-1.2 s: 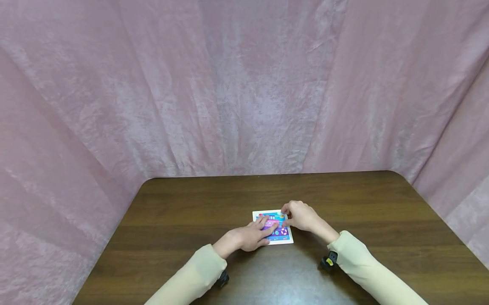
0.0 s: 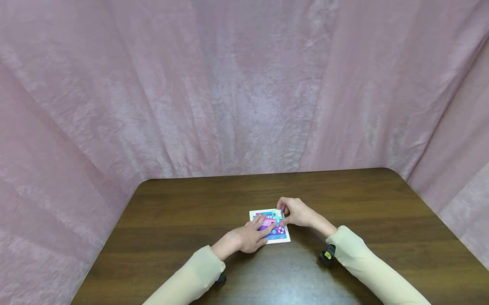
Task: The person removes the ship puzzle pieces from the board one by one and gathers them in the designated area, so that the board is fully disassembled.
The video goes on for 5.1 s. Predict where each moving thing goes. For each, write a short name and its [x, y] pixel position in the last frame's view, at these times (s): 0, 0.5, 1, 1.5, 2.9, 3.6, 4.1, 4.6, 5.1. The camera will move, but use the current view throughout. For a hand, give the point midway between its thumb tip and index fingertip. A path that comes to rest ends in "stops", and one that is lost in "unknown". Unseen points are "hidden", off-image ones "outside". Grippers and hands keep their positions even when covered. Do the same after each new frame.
blue sky corner puzzle piece with cloud: [277, 214] [277, 213] [284, 209] [292, 209] [293, 209] hidden hidden hidden hidden
right hand: [277, 216] [277, 208] [283, 204] [290, 203] [289, 204] [276, 211] [274, 216] stops

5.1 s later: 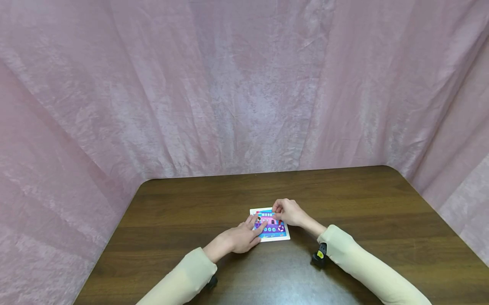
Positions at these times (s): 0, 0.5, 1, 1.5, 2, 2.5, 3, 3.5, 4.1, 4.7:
blue puzzle piece with ship cabin windows: [267, 214] [267, 214] [267, 211] [277, 206] [286, 206] [295, 203] [304, 202] [309, 203] stops
right hand: [271, 214] [271, 213] [271, 209] [280, 204] [288, 203] [296, 201] [304, 200] [309, 202] [310, 202] [303, 198]

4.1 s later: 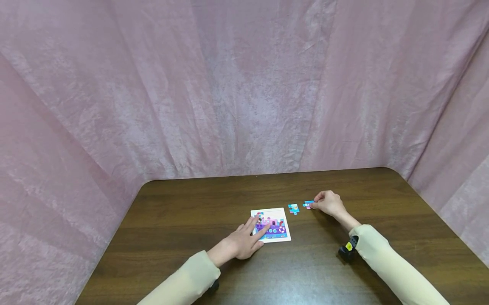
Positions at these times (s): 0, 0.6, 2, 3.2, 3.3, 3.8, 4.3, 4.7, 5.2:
right hand: [310, 204] [304, 199] [277, 220] [277, 220] [276, 219] [265, 217] [263, 217] [263, 218] [261, 214]

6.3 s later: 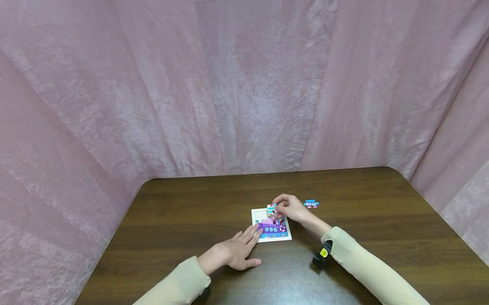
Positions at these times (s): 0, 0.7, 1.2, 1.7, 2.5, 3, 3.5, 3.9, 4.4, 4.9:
corner puzzle piece with red and blue stripes: [272, 210] [293, 205] [308, 201] [323, 201] [327, 201] stops
right hand: [272, 205] [291, 200] [307, 196] [322, 197] [325, 199] [324, 201] [323, 196] [316, 192] [301, 199] [291, 212]

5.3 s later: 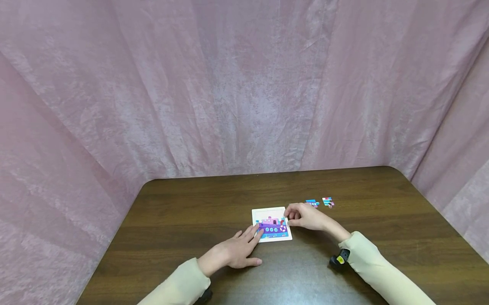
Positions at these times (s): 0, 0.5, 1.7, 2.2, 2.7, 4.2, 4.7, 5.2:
pink, blue and purple edge puzzle piece: [280, 223] [280, 223] [280, 221] [281, 219] [293, 214] [299, 221] stops
right hand: [285, 219] [281, 222] [280, 218] [282, 214] [293, 211] [299, 221] [299, 219] [295, 214]

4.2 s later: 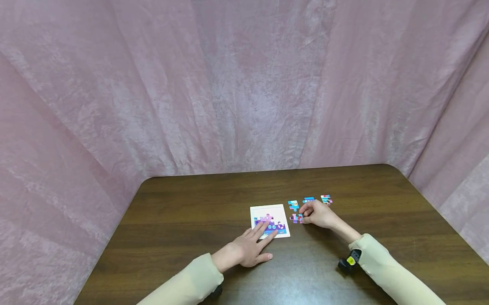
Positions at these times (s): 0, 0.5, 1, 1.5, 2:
right hand: [298, 218] [298, 217] [294, 212] [283, 213] [277, 217]

